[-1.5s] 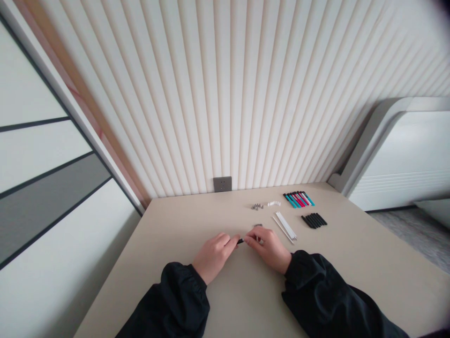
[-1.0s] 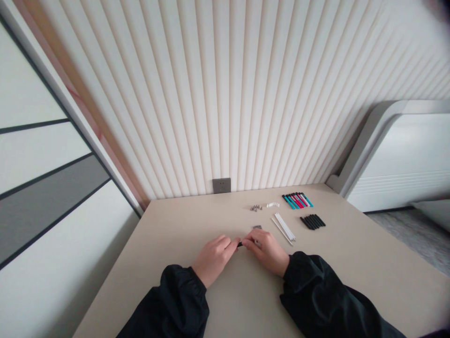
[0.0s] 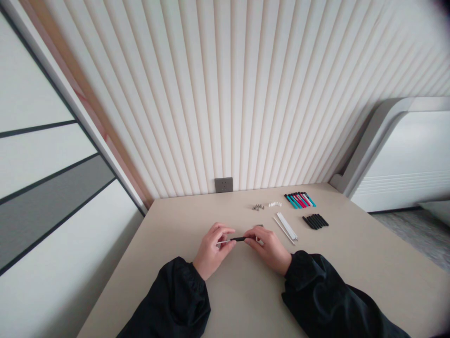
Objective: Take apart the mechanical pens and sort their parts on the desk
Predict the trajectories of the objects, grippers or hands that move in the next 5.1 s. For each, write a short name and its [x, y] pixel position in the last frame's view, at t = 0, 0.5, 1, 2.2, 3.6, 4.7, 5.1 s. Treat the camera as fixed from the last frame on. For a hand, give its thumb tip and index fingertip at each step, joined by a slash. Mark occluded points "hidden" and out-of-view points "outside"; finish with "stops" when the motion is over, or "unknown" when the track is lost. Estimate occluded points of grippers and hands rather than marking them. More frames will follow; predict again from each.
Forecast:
teal pen barrel with black clip: [290, 201] [290, 201] [290, 201] [290, 201] [290, 200] [246, 230] [243, 230]
left hand: [234, 242]/[235, 234] [227, 233]/[227, 229] [226, 232]/[224, 229] [234, 236]/[238, 231] [239, 241]/[238, 243] [239, 242]/[241, 243] [237, 238]/[239, 238]
right hand: [246, 241]/[244, 241] [248, 239]/[244, 238] [247, 243]/[242, 239] [247, 239]/[244, 252] [292, 208]/[295, 208] [263, 231]/[251, 228] [256, 237]/[247, 231]

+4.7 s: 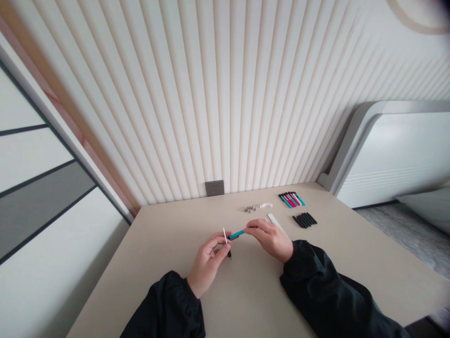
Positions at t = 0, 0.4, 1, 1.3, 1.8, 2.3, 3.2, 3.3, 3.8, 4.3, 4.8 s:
small white plastic pen part: hidden hidden hidden hidden hidden hidden [270, 203] [262, 213] [247, 231] [247, 231] hidden
right hand: [254, 233]/[243, 232] [247, 240]/[238, 235] [243, 245]/[234, 239] [248, 235]/[241, 229] [249, 234]/[242, 228] [274, 205]/[272, 203] [274, 205]/[272, 205] [266, 214]/[264, 214] [251, 234]/[245, 229] [250, 235]/[246, 231] [248, 238]/[244, 228]

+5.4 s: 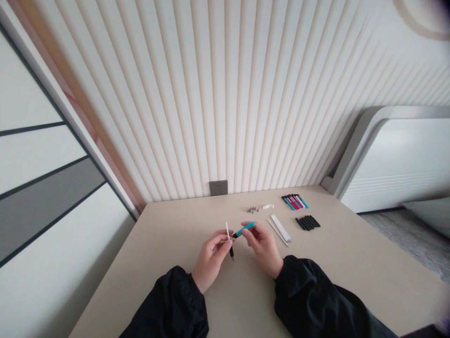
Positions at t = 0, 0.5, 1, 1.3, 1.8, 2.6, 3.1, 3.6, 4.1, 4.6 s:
black pen grip with white refill: [231, 252] [229, 260] [229, 264] [229, 265] [230, 259] [230, 253] [230, 240] [231, 243] [232, 245] [235, 245]
teal pen barrel with black clip: [244, 229] [245, 223] [244, 222] [245, 222] [238, 228] [236, 229] [224, 221] [227, 222] [230, 224] [226, 225]
left hand: [232, 242]/[235, 244] [235, 243]/[235, 252] [238, 248]/[237, 257] [238, 248]/[238, 256] [237, 246]/[237, 251] [236, 243]/[238, 243] [229, 232]/[232, 233] [231, 234]/[235, 234] [233, 238]/[239, 238] [232, 236]/[239, 237]
right hand: [244, 231]/[241, 226] [246, 227]/[241, 217] [247, 225]/[240, 216] [247, 224]/[242, 216] [237, 237]/[233, 228] [235, 239]/[231, 235] [230, 244]/[230, 234] [231, 249]/[231, 247] [231, 251]/[232, 257] [229, 253]/[232, 247]

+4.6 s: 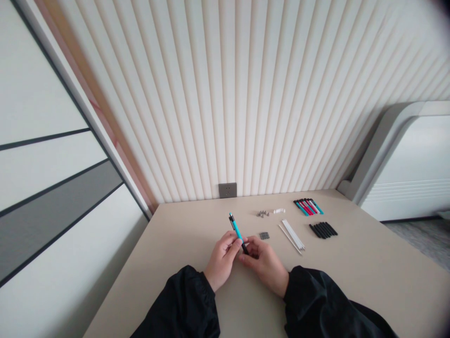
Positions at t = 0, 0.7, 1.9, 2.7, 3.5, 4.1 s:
right hand: [239, 257]/[242, 252] [242, 258]/[244, 264] [243, 258]/[240, 268] [243, 258]/[241, 268] [243, 262]/[241, 270] [241, 259]/[242, 256]

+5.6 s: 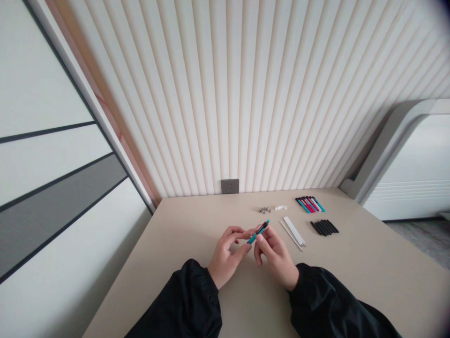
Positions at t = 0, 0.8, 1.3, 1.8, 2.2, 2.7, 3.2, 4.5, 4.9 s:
black pen grip with white refill: [245, 247] [250, 252] [248, 251] [249, 246] [250, 242] [331, 203] stops
teal pen barrel with black clip: [258, 233] [268, 237] [267, 238] [265, 232] [258, 224] [323, 191] stops
left hand: [249, 244]/[252, 238] [239, 235]/[243, 238] [241, 236]/[244, 239] [246, 242]/[249, 243] [251, 247]/[253, 251] [252, 250]/[255, 255] stops
right hand: [259, 236]/[254, 234] [278, 226]/[271, 245] [278, 228]/[271, 246] [278, 223]/[261, 234] [253, 238]/[247, 234] [323, 201]/[321, 201] [328, 200]/[328, 200] [339, 207]/[336, 205] [341, 206]/[340, 204]

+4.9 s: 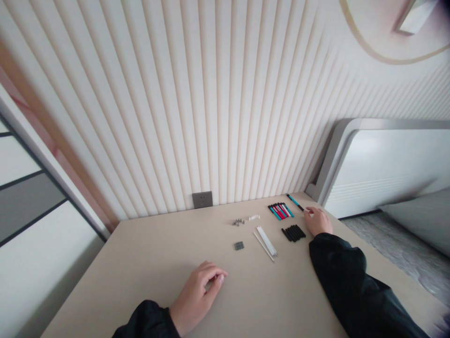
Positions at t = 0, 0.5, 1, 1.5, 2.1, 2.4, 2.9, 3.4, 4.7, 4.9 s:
left hand: [224, 276]/[228, 282] [223, 286]/[224, 294] [223, 287]/[224, 295] stops
right hand: [308, 212]/[307, 209] [241, 233]/[237, 234] [240, 244]/[238, 244] [245, 243]/[243, 241] [246, 241]/[244, 243] [249, 241]/[245, 242] [251, 246]/[244, 241] [241, 246]/[240, 240] [271, 227]/[269, 226] [264, 231]/[263, 231]

